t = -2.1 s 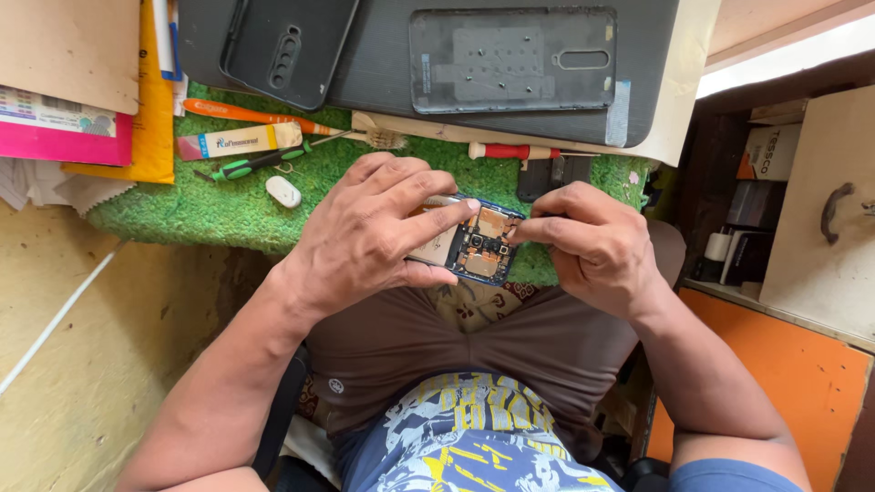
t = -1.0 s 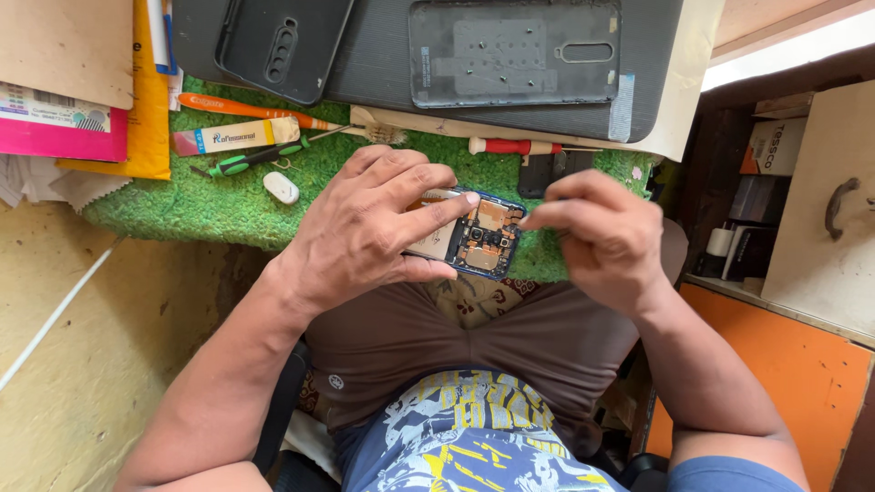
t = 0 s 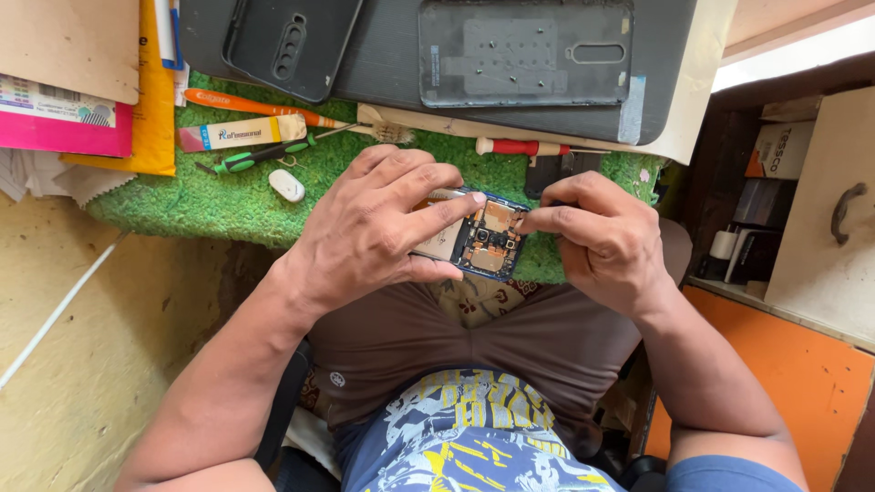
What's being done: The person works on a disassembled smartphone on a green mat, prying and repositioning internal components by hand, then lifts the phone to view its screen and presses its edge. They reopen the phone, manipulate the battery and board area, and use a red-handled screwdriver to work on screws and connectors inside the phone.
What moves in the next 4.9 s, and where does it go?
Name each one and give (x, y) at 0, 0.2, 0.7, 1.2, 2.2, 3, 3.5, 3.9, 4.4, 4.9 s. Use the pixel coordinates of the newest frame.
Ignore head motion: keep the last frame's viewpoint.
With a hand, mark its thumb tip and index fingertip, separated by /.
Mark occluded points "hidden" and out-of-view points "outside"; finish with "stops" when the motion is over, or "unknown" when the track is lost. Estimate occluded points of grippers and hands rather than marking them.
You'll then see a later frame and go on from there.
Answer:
flat metal pry tool: (520, 231) (520, 230) (520, 229) (520, 232) (518, 238) (520, 239) (521, 240) (523, 239) (518, 254) (520, 237)
right hand: (566, 223)/(528, 217) (556, 242)/(518, 242) (571, 225)/(534, 219) (564, 238)/(525, 234) (562, 227)/(530, 226) (555, 236)/(524, 236) (564, 232)/(530, 227) (564, 227)/(530, 228) (558, 245)/(526, 246) (566, 231)/(531, 228)

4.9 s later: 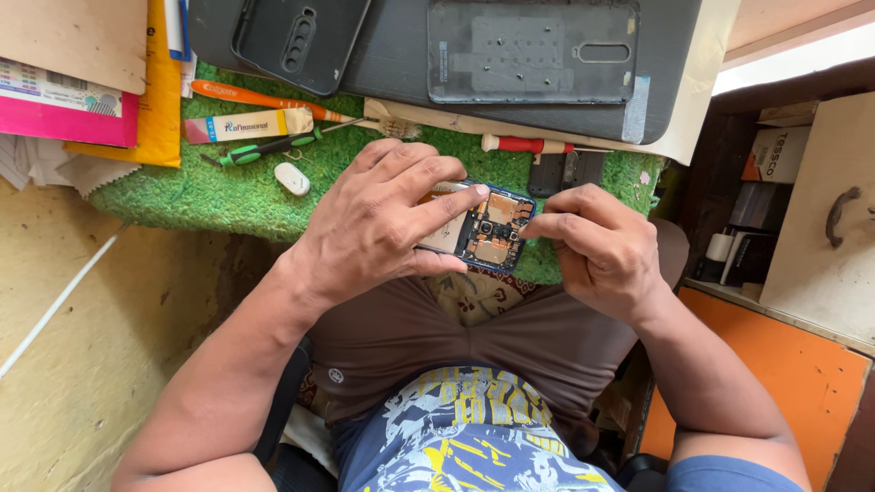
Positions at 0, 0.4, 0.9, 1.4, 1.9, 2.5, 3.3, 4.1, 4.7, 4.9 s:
opened blue smartphone: (447, 217) (446, 218) (444, 216) (439, 201) (434, 198) (436, 197) (437, 199) (443, 204) stops
flat metal pry tool: (521, 235) (523, 234) (580, 197) (580, 183) (568, 188) (566, 189) (546, 220) (512, 236) stops
left hand: (455, 269)/(478, 190) (456, 270)/(478, 189) (456, 269)/(479, 187) (505, 265)/(514, 233) (499, 256)/(508, 230) (505, 245)/(508, 220) (514, 323)/(490, 304) (476, 264)/(478, 171) stops
right hand: (566, 230)/(532, 226) (567, 231)/(533, 223) (604, 190)/(592, 188) (602, 184)/(599, 180) (591, 184)/(587, 183) (592, 184)/(587, 183) (573, 220)/(556, 203) (546, 237)/(514, 234) (550, 231)/(524, 229) (548, 235)/(522, 233)

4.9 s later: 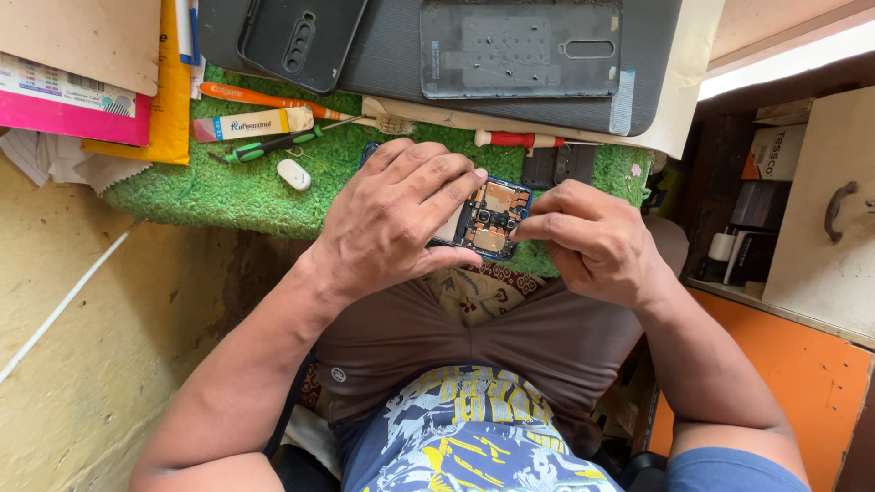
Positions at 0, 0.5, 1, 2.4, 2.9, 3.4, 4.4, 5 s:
flat metal pry tool: (514, 236) (513, 238) (513, 240) (522, 227) (515, 237) (519, 232) hidden (553, 214)
left hand: (477, 263)/(477, 170) (479, 260)/(478, 169) (478, 260)/(476, 169) (485, 256)/(468, 163) (486, 257)/(468, 164) (487, 256)/(469, 162) (485, 256)/(468, 163) (520, 262)/(517, 226)
right hand: (546, 232)/(520, 231) (540, 250)/(514, 246) (547, 236)/(520, 234) (564, 225)/(532, 220) (555, 233)/(520, 230) (555, 228)/(528, 224) (547, 235)/(514, 237) (585, 205)/(562, 201)

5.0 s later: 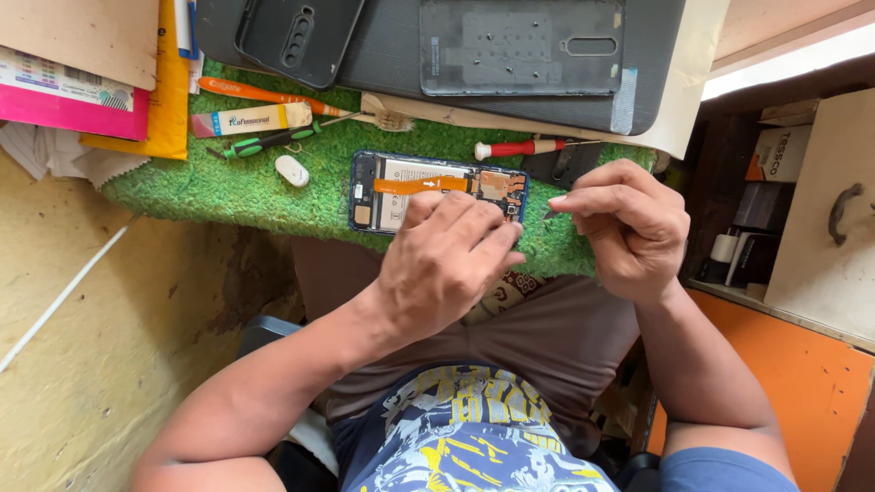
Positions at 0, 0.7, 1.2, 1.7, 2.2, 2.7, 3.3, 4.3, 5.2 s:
opened blue smartphone: (437, 198) (418, 188) (418, 189) (423, 192) (424, 194) (425, 193) (425, 193) (458, 196) (458, 195)
flat metal pry tool: (554, 213) (547, 215) (539, 204) (507, 229) (502, 230) (515, 233) (496, 235) (515, 234) (509, 234)
left hand: (519, 261)/(517, 224) (502, 235)/(487, 227) (484, 230)/(474, 228) (440, 251)/(434, 173) (448, 243)/(437, 165) (451, 243)/(435, 166) (452, 242)/(435, 170) (421, 255)/(421, 157) (419, 249)/(418, 154)
right hand: (586, 204)/(562, 200) (575, 208)/(557, 202) (566, 201)/(550, 188) (539, 232)/(518, 223) (532, 241)/(508, 230) (543, 235)/(524, 228) (526, 246)/(500, 233) (534, 250)/(519, 232) (520, 243)/(513, 234)

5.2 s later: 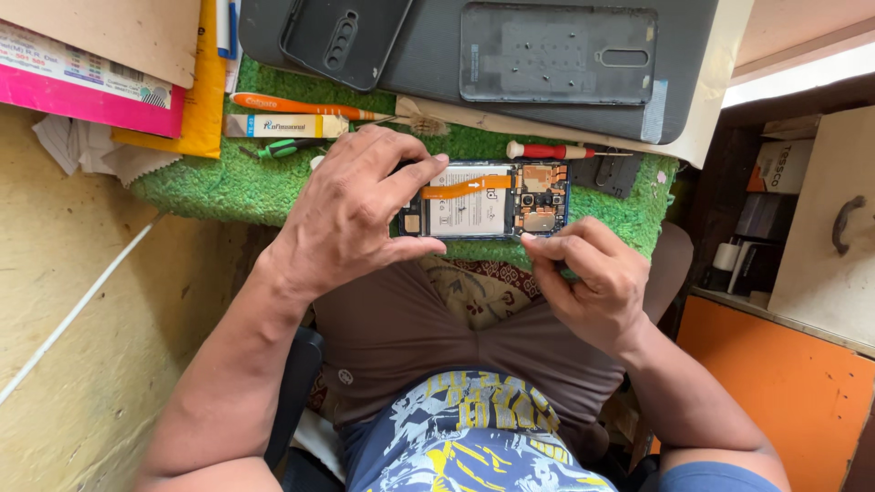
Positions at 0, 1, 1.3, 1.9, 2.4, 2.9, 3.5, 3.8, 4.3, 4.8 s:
flat metal pry tool: (525, 239) (513, 237) (547, 229) (522, 237) (513, 239) (505, 239) (508, 239) (507, 237) (526, 231) (536, 230)
left hand: (437, 253)/(441, 159) (436, 251)/(441, 158) (492, 259)/(500, 212) (476, 264)/(492, 239) (487, 251)/(484, 234) (488, 248)/(482, 236) (491, 248)/(483, 238) (489, 250)/(483, 238) (489, 263)/(496, 231) (506, 252)/(498, 239)
right hand: (535, 248)/(530, 239) (525, 248)/(520, 238) (559, 238)/(559, 231) (537, 247)/(533, 237) (527, 250)/(523, 238) (519, 253)/(513, 243) (522, 250)/(520, 243) (519, 251)/(520, 242) (539, 239)/(542, 231) (547, 235)/(547, 228)

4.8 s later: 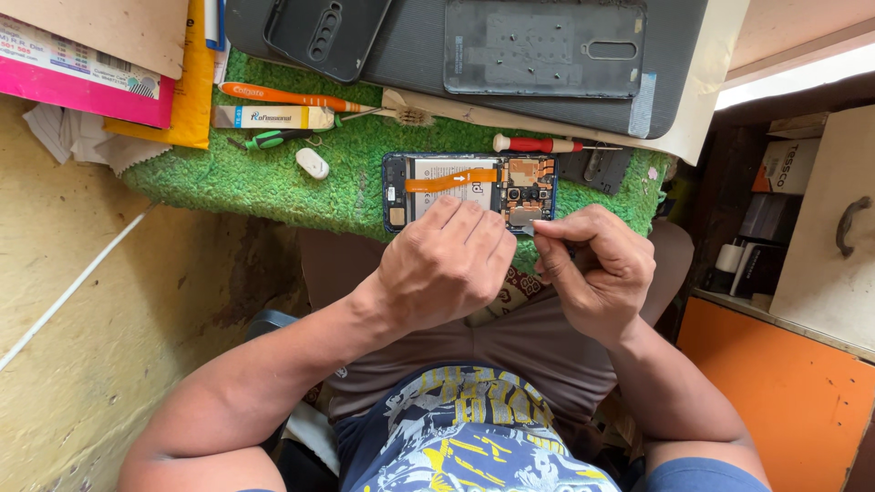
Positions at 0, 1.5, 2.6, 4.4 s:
opened blue smartphone: (469, 194) (478, 194) (470, 196) (444, 139)
flat metal pry tool: (529, 227) (535, 209) (588, 172) (523, 187)
left hand: (498, 248)/(490, 234) (411, 234)/(380, 180) (456, 256)/(455, 174) (366, 124)/(504, 142)
right hand: (541, 232)/(540, 224) (551, 222)/(548, 208) (605, 177)/(609, 172) (540, 200)/(546, 181)

